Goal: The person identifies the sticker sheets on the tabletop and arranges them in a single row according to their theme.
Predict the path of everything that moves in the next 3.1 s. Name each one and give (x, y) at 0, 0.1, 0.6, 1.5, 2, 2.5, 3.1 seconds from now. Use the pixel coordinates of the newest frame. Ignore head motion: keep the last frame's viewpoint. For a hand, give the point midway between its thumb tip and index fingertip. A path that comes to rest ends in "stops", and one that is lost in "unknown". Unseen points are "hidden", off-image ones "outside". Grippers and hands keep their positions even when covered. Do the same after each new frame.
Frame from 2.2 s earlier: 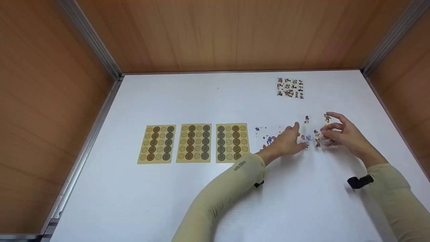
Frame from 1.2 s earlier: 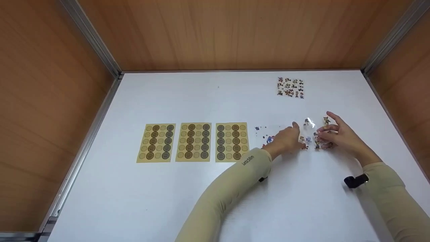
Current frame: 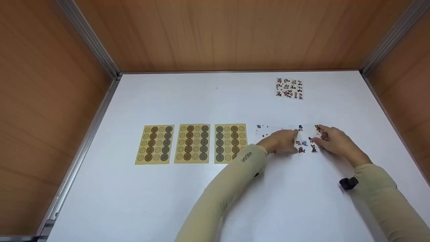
left hand: (295, 146) (296, 145) (295, 144) (293, 147) (292, 147) (299, 135) unknown

